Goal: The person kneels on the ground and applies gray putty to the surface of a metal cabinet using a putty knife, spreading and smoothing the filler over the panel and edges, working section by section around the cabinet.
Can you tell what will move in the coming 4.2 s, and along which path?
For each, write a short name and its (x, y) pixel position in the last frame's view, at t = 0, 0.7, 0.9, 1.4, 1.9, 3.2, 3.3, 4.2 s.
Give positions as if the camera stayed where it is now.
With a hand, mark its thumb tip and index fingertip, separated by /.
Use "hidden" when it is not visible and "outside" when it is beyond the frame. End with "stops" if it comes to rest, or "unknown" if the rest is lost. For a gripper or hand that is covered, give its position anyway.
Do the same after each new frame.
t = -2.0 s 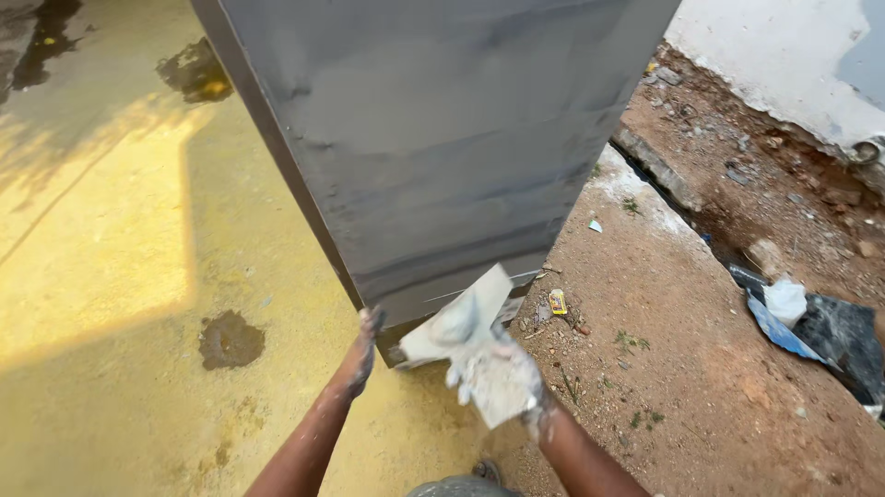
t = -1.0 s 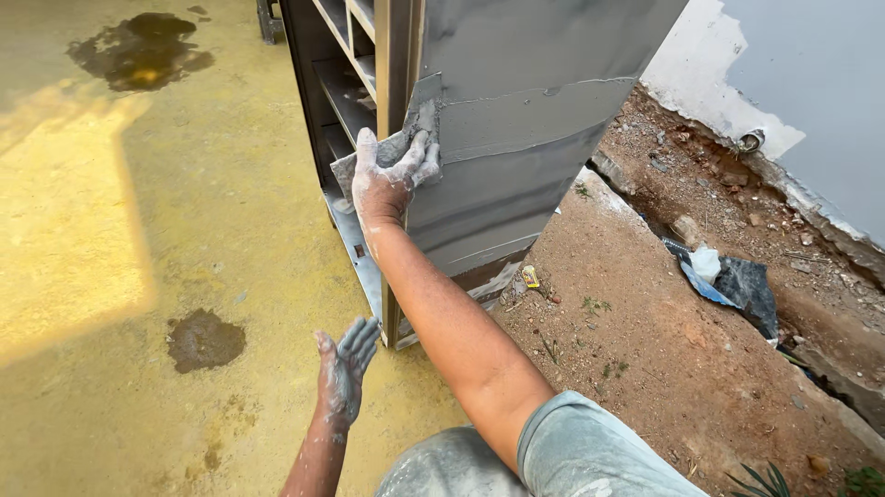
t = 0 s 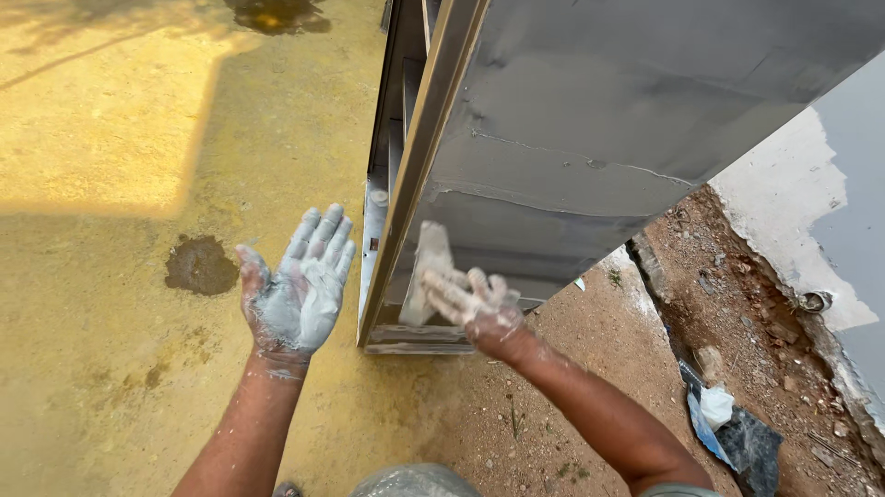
wide metal putty knife: (436, 280) (592, 202) (656, 210) (679, 273) (538, 341) (436, 419) (443, 387) (436, 218)
left hand: (241, 252)/(322, 214) (425, 297)/(475, 311) (440, 298)/(482, 309) (524, 303)/(539, 286) (435, 274)/(516, 289) (431, 320)/(451, 307) (407, 300)/(411, 287) (281, 382)/(322, 381)
right hand: (461, 297)/(426, 284) (603, 246)/(580, 215) (656, 255)/(641, 223) (676, 303)/(687, 267) (565, 366)/(530, 336) (458, 431)/(426, 400) (468, 397)/(446, 372) (406, 208)/(453, 221)

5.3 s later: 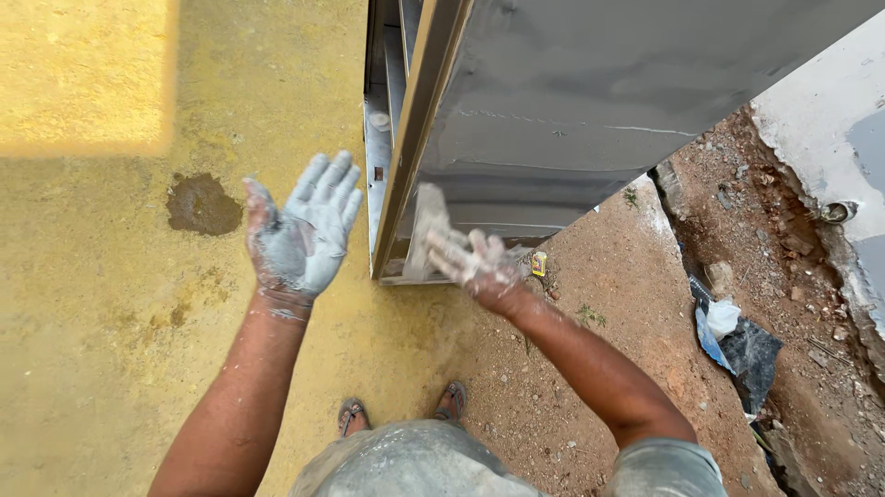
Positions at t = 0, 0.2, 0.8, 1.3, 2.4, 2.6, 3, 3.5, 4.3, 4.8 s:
wide metal putty knife: (434, 239) (457, 159) (597, 164) (678, 171) (485, 232) (446, 237) (417, 284) (432, 301) (445, 315) (399, 355)
left hand: (248, 192)/(331, 167) (244, 225)/(323, 204) (381, 247)/(428, 251) (440, 249)/(475, 256) (371, 217)/(452, 205) (374, 225)/(447, 210) (198, 178)/(299, 126) (296, 298)/(351, 288) (374, 320)/(402, 296) (405, 319)/(422, 297)
right hand: (463, 256)/(429, 251) (485, 197)/(452, 179) (605, 210)/(587, 176) (685, 203)/(675, 175) (523, 287)/(509, 239) (479, 287)/(456, 243) (466, 285)/(418, 282) (601, 105)/(604, 75) (441, 319)/(434, 312) (408, 363)/(392, 345)

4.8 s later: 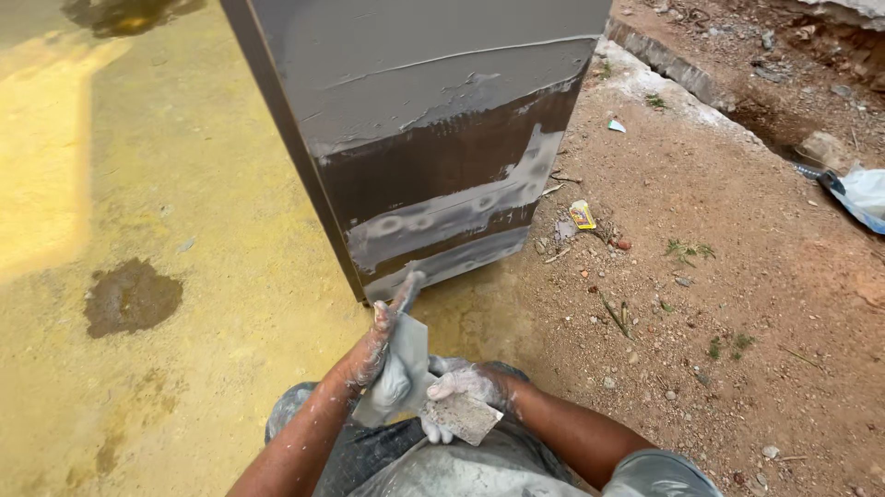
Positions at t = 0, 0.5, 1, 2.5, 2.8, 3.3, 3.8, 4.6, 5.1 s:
wide metal putty knife: (418, 384) (590, 104) (320, 143) (368, 127) (318, 66) (600, 28) (644, 114) (479, 253) (417, 349)
left hand: (387, 300)/(415, 268) (333, 315)/(379, 314) (327, 280)/(373, 268) (223, 290)/(292, 234) (352, 291)/(421, 268) (404, 241)/(462, 236) (436, 238)/(473, 222) (350, 296)/(430, 264) (321, 309)/(391, 269)
right hand: (436, 389)/(403, 372) (599, 92)/(573, 98) (264, 122)/(362, 101) (414, 167)/(374, 164) (380, 115)/(325, 93) (615, 74)/(586, 47) (649, 154)/(646, 114) (493, 304)/(476, 271) (461, 372)/(431, 368)

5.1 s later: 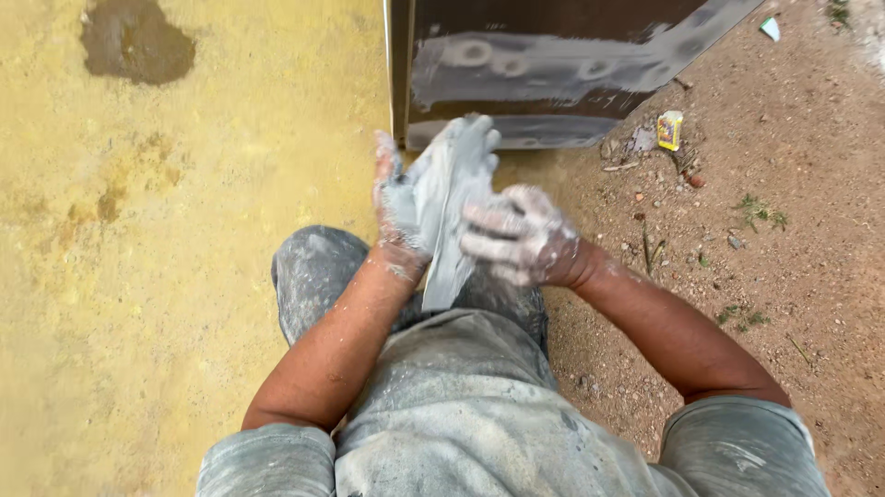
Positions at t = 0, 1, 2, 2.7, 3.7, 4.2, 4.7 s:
wide metal putty knife: (458, 218) (561, 173) outside (441, 229) outside outside (593, 212)
left hand: (367, 133)/(466, 114) (320, 105)/(393, 108) (336, 160)/(385, 148) (337, 73)/(427, 50) (457, 158)/(502, 171) (444, 180)/(482, 189) (549, 138)/(594, 141)
right hand: (495, 258)/(468, 245) (589, 172)/(540, 170) outside (485, 244)/(449, 230) (711, 5)/outside (867, 20)/outside (605, 232)/(584, 208)

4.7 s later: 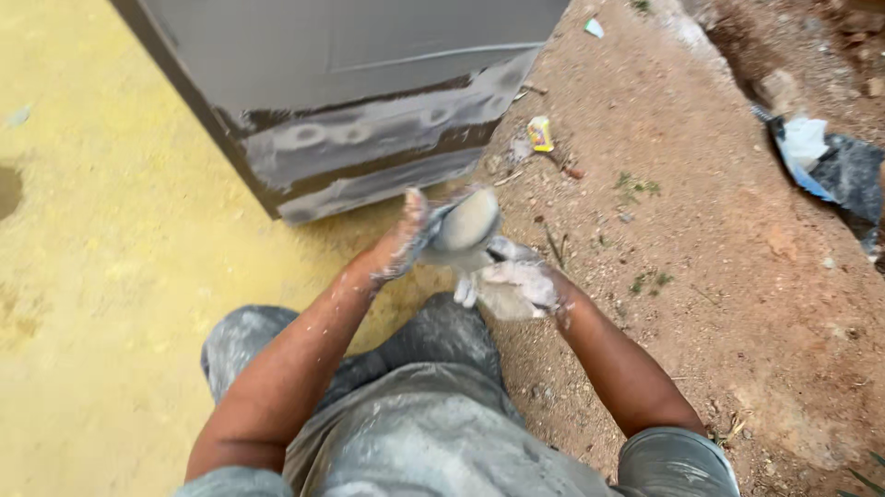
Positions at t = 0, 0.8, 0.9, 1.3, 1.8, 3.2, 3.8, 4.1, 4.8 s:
wide metal putty knife: (477, 248) (433, 254) (436, 279) (525, 146) hidden (429, 294) (411, 305) (371, 336) (437, 337)
left hand: (405, 199)/(457, 182) (380, 208)/(453, 200) (376, 173)/(444, 165) (327, 180)/(389, 172) (270, 256)/(333, 229) (348, 401)/(374, 278) (257, 232)/(381, 230) (298, 289)/(384, 231) (331, 452)/(404, 341)
right hand: (492, 266)/(469, 246) (469, 304)/(441, 277) (469, 304)/(442, 292) (527, 158)/(523, 121) outside (455, 298)/(406, 271) (430, 311)/(393, 282) (408, 327)/(351, 325) (459, 286)/(409, 286)

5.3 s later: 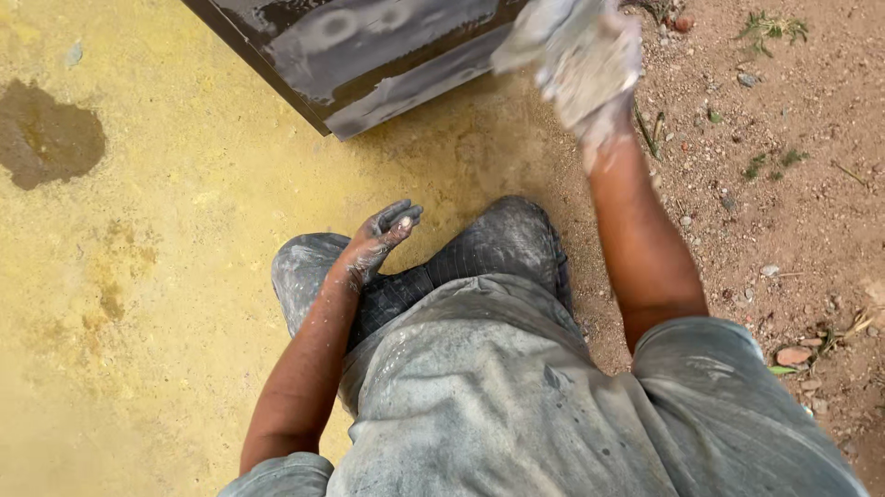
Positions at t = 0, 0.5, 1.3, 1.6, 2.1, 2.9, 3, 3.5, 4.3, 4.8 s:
wide metal putty knife: (567, 41) (321, 47) (338, 106) (306, 7) outside (481, 96) (449, 120) (397, 229) outside outside
left hand: (410, 217)/(410, 193) (377, 204)/(388, 189) (214, 255)/(255, 209) (386, 202)/(405, 182) (357, 218)/(358, 198) (339, 107)/(349, 80) (312, 125)/(389, 90) (181, 151)/(273, 66) (352, 178)/(408, 165) (349, 197)/(400, 177)
right hand: (604, 12)/(565, 9) outside (374, 149)/(320, 127) (378, 40)/(319, 19) outside (499, 167)/(481, 122) (486, 179)/(461, 137) (439, 215)/(405, 207) outside outside

